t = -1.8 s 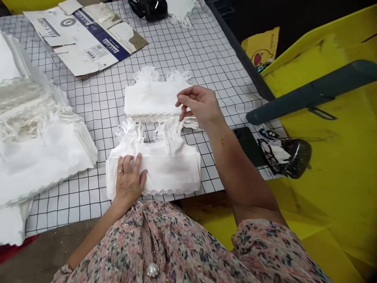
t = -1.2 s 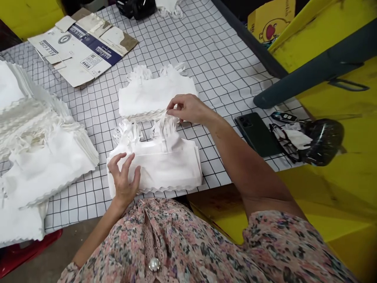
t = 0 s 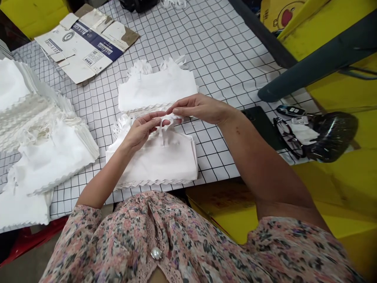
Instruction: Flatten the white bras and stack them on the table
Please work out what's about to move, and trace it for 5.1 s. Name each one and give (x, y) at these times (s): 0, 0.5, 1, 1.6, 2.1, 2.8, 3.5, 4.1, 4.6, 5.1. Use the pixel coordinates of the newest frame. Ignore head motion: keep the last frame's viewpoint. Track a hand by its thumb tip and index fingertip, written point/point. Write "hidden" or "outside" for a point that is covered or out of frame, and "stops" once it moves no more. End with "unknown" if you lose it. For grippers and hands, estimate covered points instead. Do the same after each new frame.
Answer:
white bra: (157, 90) (157, 90) (155, 91) (155, 94) (159, 92) (152, 136) (153, 164) (149, 166) stops
left hand: (163, 117)/(166, 115) (166, 118)/(169, 115) (120, 102)/(119, 98) (123, 103)/(121, 101) (123, 95)/(122, 94) (104, 137)/(105, 131) (115, 168)/(112, 156) (122, 145)/(117, 131) (127, 107)/(126, 104) (128, 107)/(126, 106)
right hand: (165, 114)/(169, 116) (161, 98)/(163, 105) (185, 89)/(190, 87) (186, 88)/(188, 87) (191, 82)/(193, 78) (189, 125)/(189, 119) (189, 165)/(189, 154) (191, 130)/(188, 118) (188, 91)/(188, 91) (192, 95)/(190, 93)

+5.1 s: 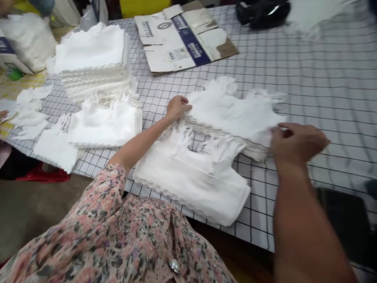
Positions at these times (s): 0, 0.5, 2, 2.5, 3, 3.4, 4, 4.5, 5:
white bra: (231, 115) (229, 110) (240, 111) (251, 110) (223, 144) (199, 177) (191, 172) stops
white bra: hidden hidden hidden hidden (242, 111) (242, 111) (242, 111) (233, 108) (232, 107)
left hand: (189, 108)/(189, 106) (189, 99)/(188, 98) (191, 92)/(191, 92) (205, 92)/(203, 93) (171, 111)/(171, 104) (155, 155)/(157, 147) (173, 172)/(176, 148) (190, 100)/(189, 94) (189, 98)/(187, 93)
right hand: (273, 132)/(272, 128) (272, 122)/(265, 122) (307, 116)/(306, 115) (298, 120)/(308, 126) (275, 144)/(280, 140) (240, 196)/(242, 189) (196, 188)/(210, 168) (281, 118)/(282, 119) (281, 115)/(285, 117)

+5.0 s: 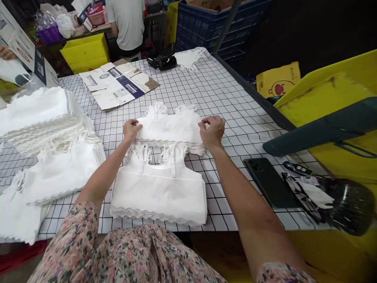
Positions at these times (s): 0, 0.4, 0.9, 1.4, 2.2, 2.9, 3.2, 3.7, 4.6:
white bra: (170, 127) (176, 127) (178, 125) (175, 126) (174, 133) (163, 183) (165, 185) (164, 187) (160, 191)
left hand: (141, 126)/(138, 123) (147, 127)/(142, 126) (148, 123)/(147, 124) (151, 129)/(146, 127) (134, 126)/(133, 122) (122, 178)/(121, 169) (124, 180)/(122, 171) (152, 199)/(145, 173) (143, 126)/(139, 122)
right hand: (201, 124)/(203, 124) (206, 127)/(210, 128) (209, 116)/(211, 118) (205, 119)/(208, 120) (205, 129)/(211, 124) (198, 191)/(202, 181) (197, 194)/(201, 185) (172, 203)/(176, 178) (197, 124)/(199, 122)

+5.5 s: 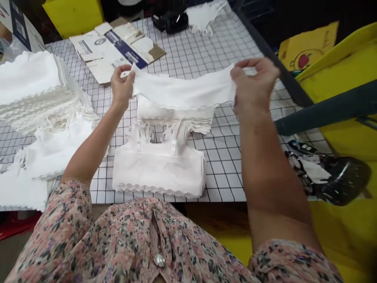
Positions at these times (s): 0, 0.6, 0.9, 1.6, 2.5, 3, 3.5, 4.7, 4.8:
white bra: (184, 90) (163, 164) (161, 168) (158, 168) (158, 168) (158, 168) (158, 168) hidden hidden
white bra: (176, 112) (176, 112) (176, 112) (176, 112) (172, 105) (181, 103) (186, 98) (159, 167) (158, 171)
left hand: (134, 72)/(132, 70) (119, 150)/(116, 143) (122, 158)/(120, 153) (131, 157)/(129, 141) (142, 103)/(139, 98) (152, 106)/(147, 105) (133, 83)/(129, 77) (141, 173)/(134, 151) (135, 164)/(131, 146)
right hand: (229, 74)/(235, 68) (203, 161)/(203, 151) (201, 168)/(201, 160) (189, 163)/(184, 147) (204, 96)/(206, 95) (208, 105)/(214, 106) (228, 86)/(238, 77) (173, 176)/(179, 153) (186, 165)/(185, 146)

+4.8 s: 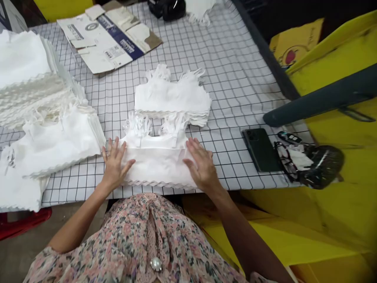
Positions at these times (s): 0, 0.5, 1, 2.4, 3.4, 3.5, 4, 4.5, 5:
white bra: (172, 97) (168, 94) (167, 97) (166, 140) (161, 162) stops
left hand: (133, 158)/(128, 139) (137, 97)/(136, 94) (136, 97)/(134, 93) unknown
right hand: (184, 156)/(183, 138) (195, 94)/(198, 93) (194, 96)/(200, 95) (206, 141)/(195, 137) (173, 177)/(173, 156) (182, 169)/(178, 152) (197, 94)/(201, 94) (208, 98)/(212, 98) (214, 97)/(217, 97)

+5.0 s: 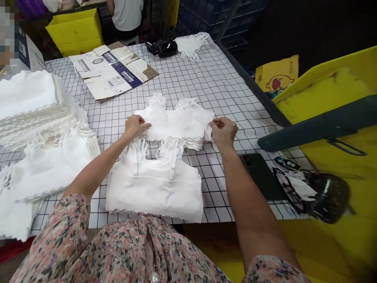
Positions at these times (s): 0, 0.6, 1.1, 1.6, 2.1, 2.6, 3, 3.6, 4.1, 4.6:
white bra: (177, 124) (183, 114) (165, 186) (156, 194) (156, 193) (158, 186) (155, 188) stops
white bra: hidden (169, 128) (169, 128) (169, 128) (169, 128) (169, 128) (169, 128) (169, 128) (170, 122) (175, 122)
left hand: (148, 125)/(143, 125) (148, 106)/(143, 106) (118, 164)/(115, 150) unknown
right hand: (208, 123)/(211, 123) (215, 107)/(222, 110) (209, 177)/(209, 168) (194, 203)/(197, 190) (195, 188)/(201, 191) (196, 173)/(203, 180) (184, 182)/(192, 163) (200, 134)/(199, 131) (204, 120)/(206, 119) (203, 122)/(210, 122)

